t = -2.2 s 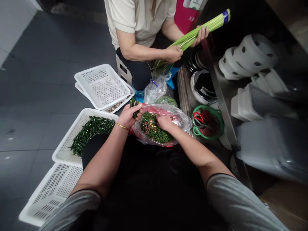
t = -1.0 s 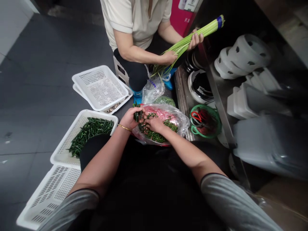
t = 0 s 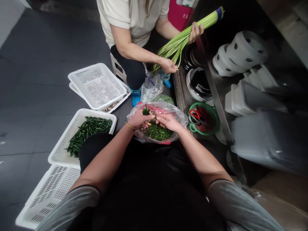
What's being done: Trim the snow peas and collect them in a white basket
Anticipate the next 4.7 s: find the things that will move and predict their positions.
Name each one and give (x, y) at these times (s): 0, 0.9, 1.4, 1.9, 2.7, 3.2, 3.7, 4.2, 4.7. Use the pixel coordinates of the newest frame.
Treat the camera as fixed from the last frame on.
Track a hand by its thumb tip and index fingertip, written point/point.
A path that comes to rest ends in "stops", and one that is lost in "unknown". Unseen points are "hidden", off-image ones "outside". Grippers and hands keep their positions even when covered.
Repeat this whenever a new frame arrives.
handful of dark green chili peppers: (146, 112) (126, 104) (129, 111) (121, 115) (123, 115) (119, 121) (120, 129) (121, 129) (144, 134)
clear plastic bag of chili stems: (158, 125) (158, 125) (159, 126) (154, 127) (157, 127) (155, 127) (152, 129) (154, 129) (152, 130)
left hand: (156, 117)/(151, 117) (136, 104)/(135, 105) (135, 117)/(131, 116) (128, 117)/(126, 117) (134, 120)/(130, 119) (132, 125)/(127, 125) (132, 132)/(127, 132) (130, 133)/(127, 132) (152, 138)/(149, 139)
right hand: (156, 118)/(157, 124) (160, 128)/(157, 124) (179, 138)/(177, 138) (180, 142)/(180, 143) (179, 132)/(183, 116) (175, 122)/(171, 116) (171, 128)/(169, 116) (145, 132)/(147, 132) (154, 133)/(156, 133)

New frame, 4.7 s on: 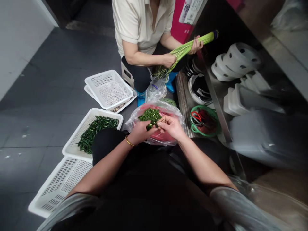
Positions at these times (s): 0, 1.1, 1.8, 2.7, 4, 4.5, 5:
handful of dark green chili peppers: (149, 126) (70, 134) hidden hidden hidden hidden hidden
clear plastic bag of chili stems: (156, 122) (156, 122) (154, 125) (160, 119) hidden (180, 127) (180, 127)
left hand: (156, 129)/(153, 130) (77, 122)/(80, 120) (98, 124)/(96, 117) (162, 112)/(160, 109) (147, 113)/(146, 112) (151, 116)/(152, 116) (148, 116)/(149, 117)
right hand: (157, 123)/(159, 125) (156, 124)/(162, 127) (170, 115)/(178, 107) (172, 130)/(180, 105) unknown

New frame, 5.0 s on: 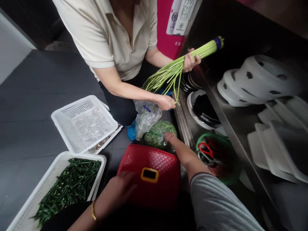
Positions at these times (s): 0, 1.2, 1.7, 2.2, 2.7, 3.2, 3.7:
clear plastic bag of snow peas: hidden hidden (147, 179) (148, 190) (147, 179) stops
left hand: (134, 184)/(138, 179) (114, 195)/(114, 174) (131, 222)/(124, 182) outside/(162, 209) (152, 210)/(154, 205) (152, 211)/(151, 215) (151, 211)/(153, 207)

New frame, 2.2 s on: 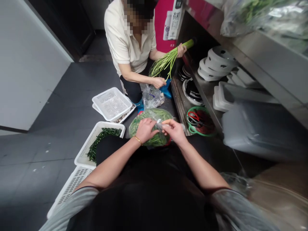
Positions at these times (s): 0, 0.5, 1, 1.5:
left hand: (156, 129)/(156, 122) (152, 124)/(153, 125) stops
right hand: (161, 128)/(161, 126) (156, 121)/(157, 121) (152, 124)/(155, 125) (154, 126)/(157, 130)

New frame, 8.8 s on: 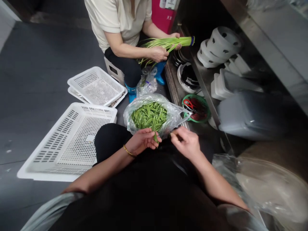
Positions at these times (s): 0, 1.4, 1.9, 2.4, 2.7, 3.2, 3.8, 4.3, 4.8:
small bunch of snow pea pods: (156, 137) (137, 144) (147, 146) (153, 141) (151, 144) (152, 156) (150, 148) (149, 146) (154, 152)
left hand: (157, 134)/(157, 137) (138, 136)/(140, 138) (153, 143)/(152, 145) (155, 139)/(148, 142) (157, 143)/(149, 144) (159, 155)/(156, 155) (156, 143)/(152, 146) (155, 146)/(153, 151) (157, 155)/(154, 157)
right hand: (173, 134)/(173, 140) (179, 148)/(176, 144) (157, 127)/(154, 126) (161, 145)/(157, 142) (163, 150)/(160, 150) (182, 144)/(180, 147) (157, 150)/(160, 152) (159, 146)/(154, 142) (158, 152)/(157, 154)

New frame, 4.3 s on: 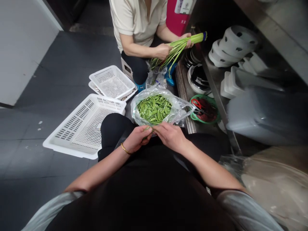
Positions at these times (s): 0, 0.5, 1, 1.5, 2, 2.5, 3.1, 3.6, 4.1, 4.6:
small bunch of snow pea pods: (149, 130) (153, 137) (135, 132) (145, 130) (153, 136) (152, 133) (147, 132) (143, 129) (139, 132) (148, 129)
left hand: (154, 129)/(152, 135) (156, 140)/(153, 142) (141, 125)/(142, 126) (154, 130)/(154, 132) (157, 131)/(155, 138) (155, 126)/(155, 132) (154, 133)/(152, 133) (148, 124)/(145, 129) (146, 128)/(145, 129) (153, 124)/(153, 129)
right hand: (158, 131)/(154, 128) (157, 137)/(156, 140) (167, 131)/(167, 131) (161, 127)/(162, 127) (160, 126)/(160, 126) (164, 128)/(165, 132) (160, 133)/(161, 139) (167, 133)/(166, 137) (153, 122)/(153, 119) (155, 138)/(150, 137)

